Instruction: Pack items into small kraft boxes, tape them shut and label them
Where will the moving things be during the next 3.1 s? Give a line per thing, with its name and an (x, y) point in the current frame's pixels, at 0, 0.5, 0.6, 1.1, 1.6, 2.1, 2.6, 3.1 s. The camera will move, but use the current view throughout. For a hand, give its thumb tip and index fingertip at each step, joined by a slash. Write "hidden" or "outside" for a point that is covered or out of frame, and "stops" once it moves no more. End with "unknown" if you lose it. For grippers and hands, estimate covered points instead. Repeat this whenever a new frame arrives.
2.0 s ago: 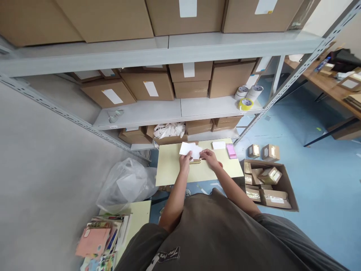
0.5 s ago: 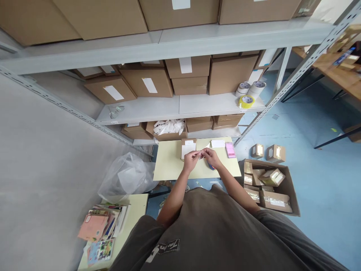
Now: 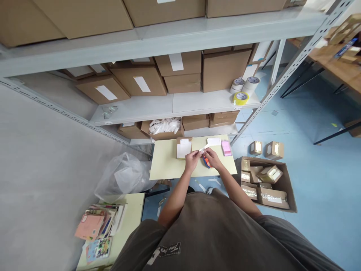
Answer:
white shipping label: (202, 150) (192, 144) (179, 141) (143, 145) (137, 150) (178, 147) (185, 149) (186, 148)
white label backing paper: hidden (200, 142) (192, 145) hidden hidden hidden hidden hidden
left hand: (200, 151)/(201, 153) (186, 142)/(187, 146) (172, 139)/(174, 142) (139, 148)/(142, 150) (138, 150)/(141, 151) (174, 154)/(175, 154) (183, 153)/(183, 155) (183, 153)/(184, 156)
right hand: (203, 152)/(203, 154) (199, 147)/(201, 150) (197, 145)/(200, 149) unknown

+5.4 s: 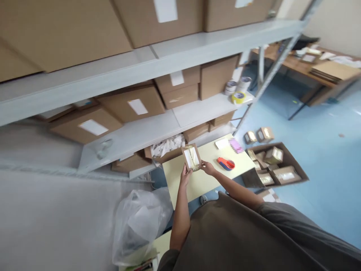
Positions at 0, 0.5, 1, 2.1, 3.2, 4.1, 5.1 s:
small kraft box: (192, 157) (245, 148) (266, 150) (262, 154) stops
white shipping label: (193, 157) (259, 146) (291, 143) hidden hidden hidden hidden
orange and blue tape dispenser: (226, 163) (226, 163) (226, 163) (226, 163) (226, 161) (229, 151) (218, 103)
left hand: (194, 169)/(185, 160) (249, 152)/(245, 142) (283, 152)/(269, 143) (206, 153)/(200, 150) (215, 166)/(212, 162) (216, 146)/(216, 147) (211, 135)/(202, 131)
right hand: (199, 167)/(198, 164) (253, 156)/(255, 155) (298, 153)/(299, 151) (226, 150)/(223, 143) (226, 166)/(225, 164) (230, 157)/(232, 155) (219, 107)/(219, 105)

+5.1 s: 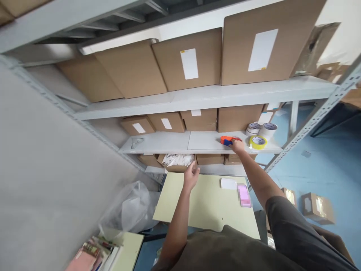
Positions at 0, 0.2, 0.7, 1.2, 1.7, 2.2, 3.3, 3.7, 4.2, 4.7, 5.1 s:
small pink book: (82, 262) (82, 262) (82, 262) (82, 262) (82, 262) (82, 262) outside (81, 264) (149, 207) (195, 185) (187, 181)
left hand: (199, 168)/(195, 160) (196, 171)/(194, 166) (191, 185)/(192, 178) (170, 224)/(170, 214) outside/(121, 265) outside unknown
right hand: (230, 145)/(231, 143) (229, 145)/(231, 141) (213, 168)/(212, 163) (188, 197)/(185, 196) (139, 239)/(138, 235) outside/(91, 269) outside/(80, 268) (86, 267)/(90, 255) (152, 214)/(154, 204) (199, 195)/(201, 187) (184, 191)/(186, 184)

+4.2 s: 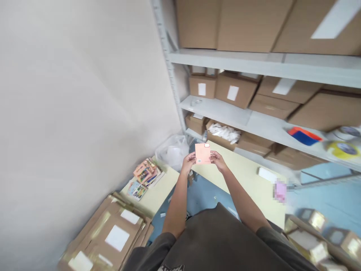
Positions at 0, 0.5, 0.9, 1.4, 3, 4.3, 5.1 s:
small pink book: (202, 153) (247, 155) (242, 149) (236, 149) (236, 149) (209, 145) (210, 145)
left hand: (197, 159)/(196, 153) (240, 158)/(240, 152) (241, 155)/(241, 148) (230, 148)/(232, 144) (232, 149)/(231, 146) (207, 145)/(207, 143) (257, 148)/(257, 144)
right hand: (208, 158)/(208, 153) (254, 163)/(255, 159) (241, 155)/(242, 150) (241, 152)/(241, 151) (240, 152)/(241, 153) (213, 146)/(214, 146) (280, 159)/(282, 156)

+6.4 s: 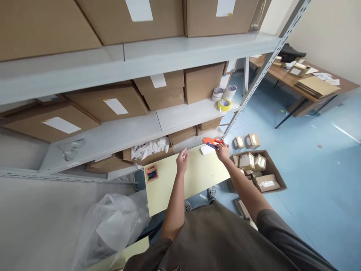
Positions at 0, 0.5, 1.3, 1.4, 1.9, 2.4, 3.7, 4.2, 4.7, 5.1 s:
orange and blue tape dispenser: (213, 143) (219, 167) (222, 166) stops
white foam wrapping sheet: hidden hidden hidden hidden hidden (120, 234) (119, 221) (157, 180) (183, 176) (182, 185)
left hand: (188, 153)/(187, 149) (190, 165)/(189, 161) (158, 202)/(155, 197) (147, 220)/(143, 216) (113, 261)/(109, 259) (122, 239)/(120, 238) (104, 225)/(114, 219) (143, 184)/(141, 181) (163, 185)/(153, 177) (165, 188)/(166, 184)
right hand: (215, 148)/(213, 146) (221, 171)/(219, 169) (174, 172)/(170, 163) (165, 183)/(160, 175) (122, 224)/(116, 218) (120, 231)/(117, 224) (123, 218)/(124, 215) (191, 172)/(190, 171) (204, 168)/(199, 167) (197, 171)/(192, 170)

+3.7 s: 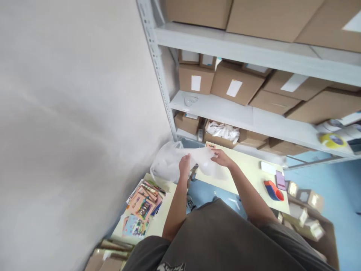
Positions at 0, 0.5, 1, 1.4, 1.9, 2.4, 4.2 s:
white foam wrapping sheet: (200, 159) (236, 154) (250, 167) (237, 173) (223, 168) (220, 165) (233, 175)
left hand: (189, 154)/(190, 155) (226, 148)/(222, 146) (233, 160)/(231, 150) (225, 164)/(225, 162) (206, 166)/(206, 166) (169, 168)/(167, 166) (216, 177)/(215, 170)
right hand: (209, 159)/(208, 158) (267, 169)/(265, 168) (270, 176)/(266, 172) (256, 174)/(251, 170) (241, 167)/(235, 161) (251, 164)/(248, 161) (248, 191)/(249, 186)

